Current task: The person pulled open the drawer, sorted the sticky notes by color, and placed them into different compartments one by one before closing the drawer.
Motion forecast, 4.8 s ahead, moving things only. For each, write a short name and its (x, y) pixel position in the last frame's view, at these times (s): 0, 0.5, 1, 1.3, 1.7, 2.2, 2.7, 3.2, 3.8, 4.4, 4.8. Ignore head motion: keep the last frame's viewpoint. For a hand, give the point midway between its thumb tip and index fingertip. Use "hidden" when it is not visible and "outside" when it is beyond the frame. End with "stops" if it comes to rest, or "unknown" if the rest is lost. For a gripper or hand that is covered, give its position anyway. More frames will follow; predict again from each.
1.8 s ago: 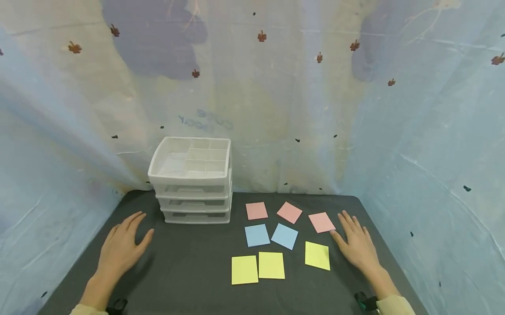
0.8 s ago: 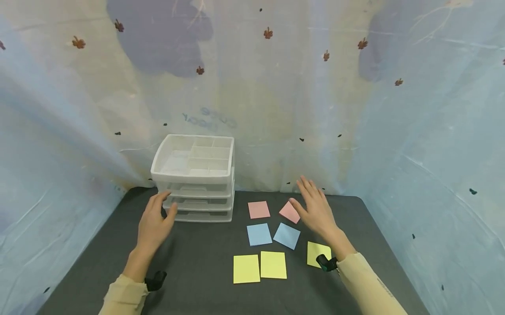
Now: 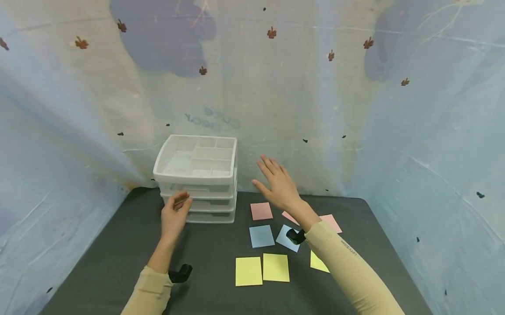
clear plastic drawer: (197, 189) (197, 189) (196, 189) (196, 189) (196, 190) (195, 192) (193, 197) (191, 204) (188, 211) stops
left hand: (185, 196) (186, 193) (189, 190) (189, 190) (189, 191) (188, 196) (185, 204) (181, 213) (178, 223) (178, 226) (176, 226)
right hand: (252, 171) (232, 165) (225, 163) stops

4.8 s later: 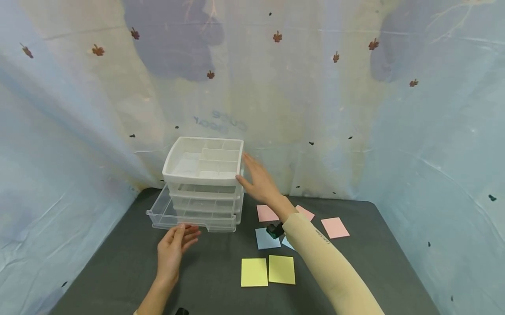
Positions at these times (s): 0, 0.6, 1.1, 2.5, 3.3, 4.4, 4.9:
yellow sticky note pad: (282, 270) (282, 270) (282, 270) (282, 270) (282, 270) (285, 271) (283, 259)
left hand: (184, 225) (173, 232) (151, 220) (167, 167) unknown
right hand: (236, 165) (268, 182) (281, 216) (282, 265) (282, 267) (285, 264) (285, 251)

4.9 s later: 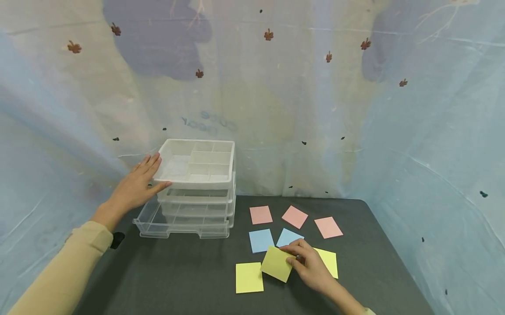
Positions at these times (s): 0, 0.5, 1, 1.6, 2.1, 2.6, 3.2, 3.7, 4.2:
yellow sticky note pad: (278, 264) (269, 246) (262, 229) (248, 213) (229, 202) (204, 200) (179, 207) (167, 210) (160, 218)
right hand: (279, 255) (274, 240) (268, 225) (256, 209) (237, 198) (211, 196) (182, 200) (167, 202) (159, 209)

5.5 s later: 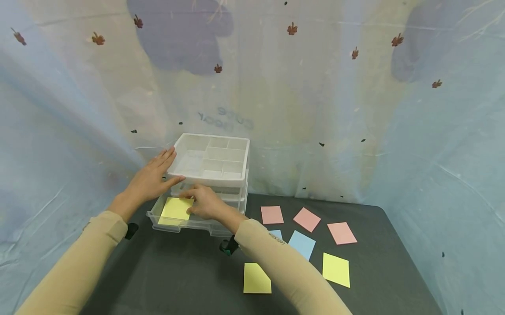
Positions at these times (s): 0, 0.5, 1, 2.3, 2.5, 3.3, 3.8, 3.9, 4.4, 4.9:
right hand: (178, 205) (180, 209) (180, 204) (247, 223) (252, 235) (254, 276) (255, 278) (255, 279) (254, 272) (258, 272)

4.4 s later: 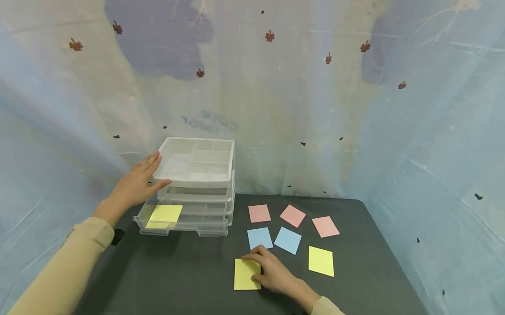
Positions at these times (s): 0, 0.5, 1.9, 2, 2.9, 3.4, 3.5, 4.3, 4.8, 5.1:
yellow sticky note pad: (248, 274) (251, 277) (253, 253) (252, 249) (247, 223) (237, 214) (235, 212) (214, 198) (196, 201) (189, 203)
right hand: (243, 270) (247, 269) (253, 244) (253, 240) (251, 217) (242, 207) (240, 205) (219, 191) (197, 193) (188, 195)

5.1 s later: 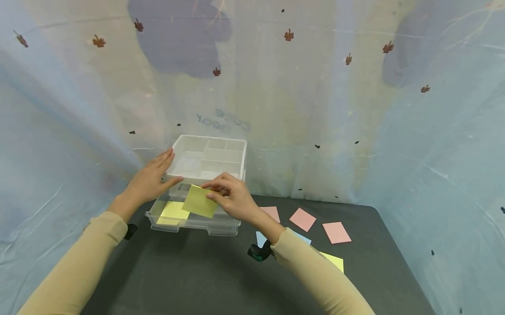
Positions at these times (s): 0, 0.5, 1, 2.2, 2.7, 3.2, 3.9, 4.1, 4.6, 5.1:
yellow sticky note pad: (201, 201) (197, 208) (195, 212) stops
right hand: (200, 193) (192, 200) (188, 204) (195, 203) (197, 208) (196, 207) (195, 200) (202, 198) (234, 197) (264, 205)

